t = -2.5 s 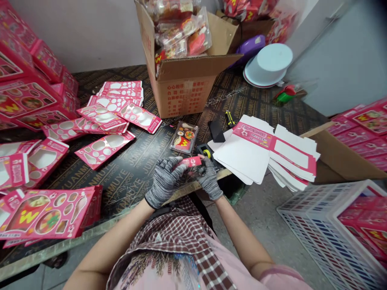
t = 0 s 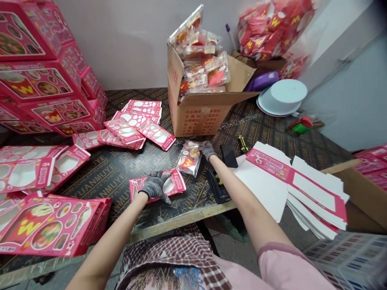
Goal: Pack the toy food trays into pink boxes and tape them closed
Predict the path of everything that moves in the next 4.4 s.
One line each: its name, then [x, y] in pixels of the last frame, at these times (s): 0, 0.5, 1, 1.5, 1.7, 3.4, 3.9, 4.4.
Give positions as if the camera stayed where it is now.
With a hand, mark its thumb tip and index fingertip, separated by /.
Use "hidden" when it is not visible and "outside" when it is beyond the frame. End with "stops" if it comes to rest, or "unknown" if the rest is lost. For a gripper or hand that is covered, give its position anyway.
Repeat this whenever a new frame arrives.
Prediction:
pink toy food box: [158, 186] [155, 183] [164, 188] [172, 207] [171, 211] [181, 196] [182, 203] [185, 205]
clear toy food tray: [189, 158] [207, 158] [214, 195] [223, 213] hidden hidden hidden hidden
left hand: [168, 204]/[170, 172] [166, 193]/[166, 166] [172, 204]/[166, 169] [181, 226]/[186, 192] [177, 231]/[185, 197] [171, 181]/[175, 174] [174, 190]/[170, 184] [174, 197]/[176, 196]
right hand: [193, 147]/[198, 142] [214, 147]/[214, 136] [210, 184]/[205, 169] [200, 206]/[200, 203] unknown

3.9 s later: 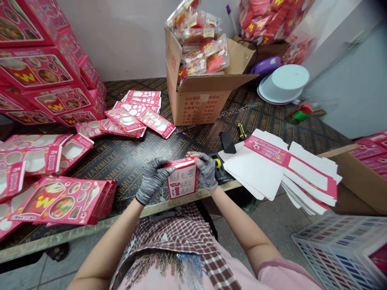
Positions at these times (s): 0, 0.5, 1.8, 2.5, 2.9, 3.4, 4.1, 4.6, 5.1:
pink toy food box: [181, 177] [184, 178] [201, 165] [202, 162] [194, 163] [199, 169] stops
left hand: [174, 168]/[170, 163] [174, 173]/[176, 173] [188, 165]/[198, 158] [194, 169]/[197, 164] [185, 159]/[181, 147] [188, 167]/[196, 159] [189, 167]/[196, 165] [189, 167]/[196, 162] [185, 170]/[195, 163]
right hand: [194, 158]/[191, 158] [192, 167]/[190, 167] [231, 179]/[231, 185] [207, 164]/[198, 171] [193, 176]/[176, 188] [200, 169]/[198, 160] [224, 174]/[225, 176] [228, 179]/[230, 185] [208, 176]/[195, 173]

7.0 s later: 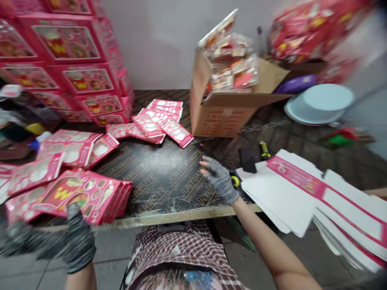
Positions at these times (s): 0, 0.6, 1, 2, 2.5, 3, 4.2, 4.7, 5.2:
pink toy food box: [177, 132] [177, 133] [177, 133] [198, 177] [192, 172] [200, 178] [200, 176] [203, 178] [199, 184]
clear toy food tray: hidden [230, 99] [230, 97] [255, 114] [250, 154] [237, 156] [248, 160] [249, 166] [249, 161]
right hand: [203, 170]/[200, 164] [232, 110]/[233, 114] [219, 103]/[229, 95] [266, 110]/[268, 113] [256, 147]/[291, 124] [237, 158]/[274, 145] [253, 167]/[282, 156] [250, 172]/[275, 160] [267, 166]/[284, 147]

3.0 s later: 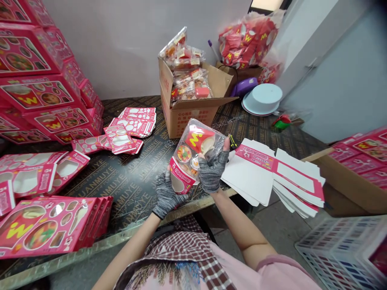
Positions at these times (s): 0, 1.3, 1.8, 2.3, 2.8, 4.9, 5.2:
pink toy food box: [180, 177] [178, 175] [181, 176] [177, 183] [179, 186] [178, 179] [178, 185]
clear toy food tray: [198, 149] [208, 151] [211, 156] [210, 151] [209, 164] hidden hidden
left hand: [187, 193]/[171, 169] [189, 190]/[173, 168] [190, 194]/[175, 168] [176, 162]/[177, 155] [176, 165]/[177, 161] [168, 170]/[166, 165] [169, 177]/[167, 174]
right hand: [201, 151]/[225, 135] [214, 156]/[234, 143] [214, 161]/[229, 147] [224, 153]/[233, 136] [225, 163]/[217, 131] [188, 165]/[186, 163] [189, 169]/[186, 169]

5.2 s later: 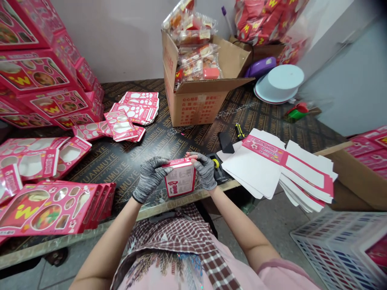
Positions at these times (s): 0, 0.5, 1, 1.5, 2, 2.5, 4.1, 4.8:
pink toy food box: [180, 177] [183, 181] [195, 171] [195, 170] [198, 171] [199, 168] stops
left hand: [171, 167]/[169, 164] [174, 175]/[177, 174] [189, 171]/[196, 166] [193, 173]/[198, 167] [190, 173]/[199, 165] [197, 171]/[197, 167] [195, 165]/[201, 161] [190, 166]/[199, 160]
right hand: [191, 159]/[188, 160] [193, 171]/[189, 168] [222, 175]/[224, 176] [225, 181]/[226, 183] [221, 177]/[209, 175] [215, 168]/[203, 184] [223, 181]/[224, 184] [218, 172]/[203, 171]

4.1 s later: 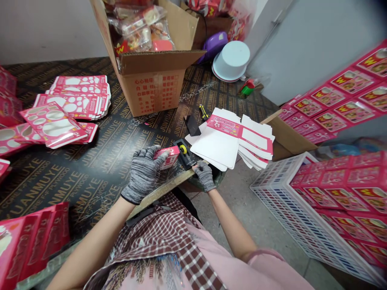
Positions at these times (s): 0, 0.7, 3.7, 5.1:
pink toy food box: [167, 157] [168, 158] outside outside
pink toy food box: [53, 125] [53, 125] [49, 132] [134, 165]
left hand: [159, 159]/[166, 153] [154, 161]/[163, 152] [44, 244]/[60, 226] [147, 182]/[146, 155]
right hand: [194, 166]/[195, 168] [182, 161]/[168, 163] [76, 145]/[70, 141] [153, 39]/[153, 41]

